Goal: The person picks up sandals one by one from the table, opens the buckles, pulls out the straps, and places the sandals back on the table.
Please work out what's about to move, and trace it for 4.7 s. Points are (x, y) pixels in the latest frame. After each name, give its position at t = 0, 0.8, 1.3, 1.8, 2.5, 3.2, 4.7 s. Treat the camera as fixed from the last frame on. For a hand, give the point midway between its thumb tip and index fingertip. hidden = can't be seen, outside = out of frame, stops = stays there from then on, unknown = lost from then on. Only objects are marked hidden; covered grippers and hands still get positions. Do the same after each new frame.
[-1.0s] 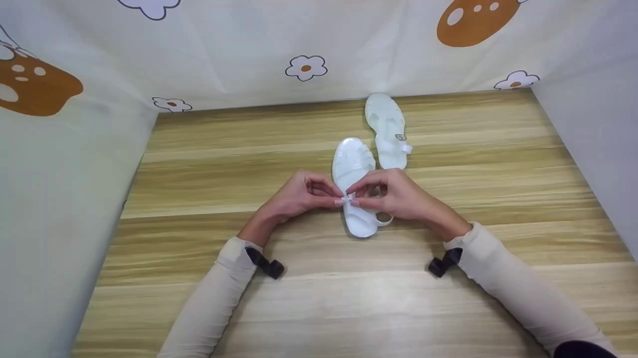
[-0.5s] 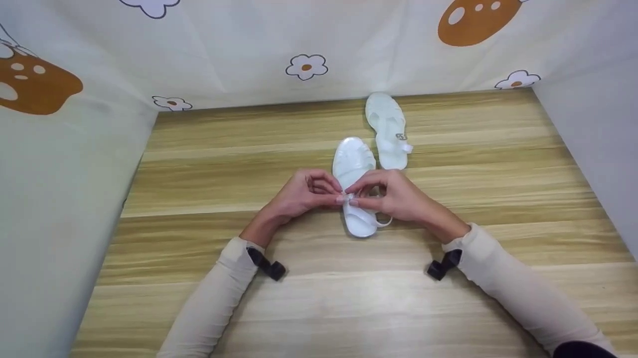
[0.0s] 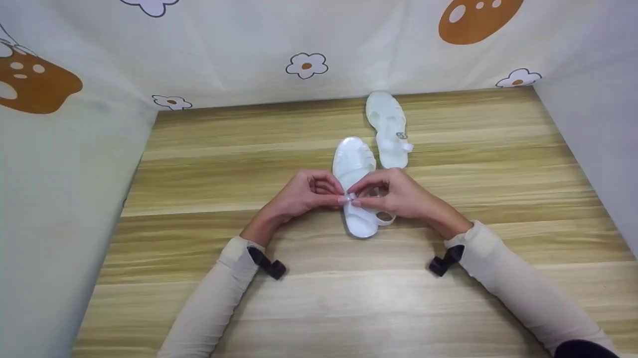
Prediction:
right hand: (349, 203) (347, 203) (350, 202) (350, 199) (354, 193) (354, 197) (362, 192)

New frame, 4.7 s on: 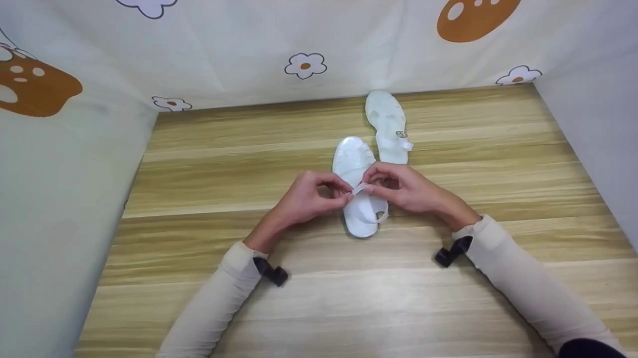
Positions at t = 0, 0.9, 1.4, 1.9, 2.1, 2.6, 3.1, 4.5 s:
white jelly sandal: (357, 187) (357, 188) (357, 187) (357, 188) (357, 187) (356, 184) (351, 161) (342, 134)
left hand: (347, 199) (341, 199) (338, 196) (339, 199) (339, 196) (338, 184) (334, 166) (323, 138)
right hand: (362, 192) (369, 189) (380, 164) (377, 182) (370, 187) (369, 183) (366, 164) (355, 133)

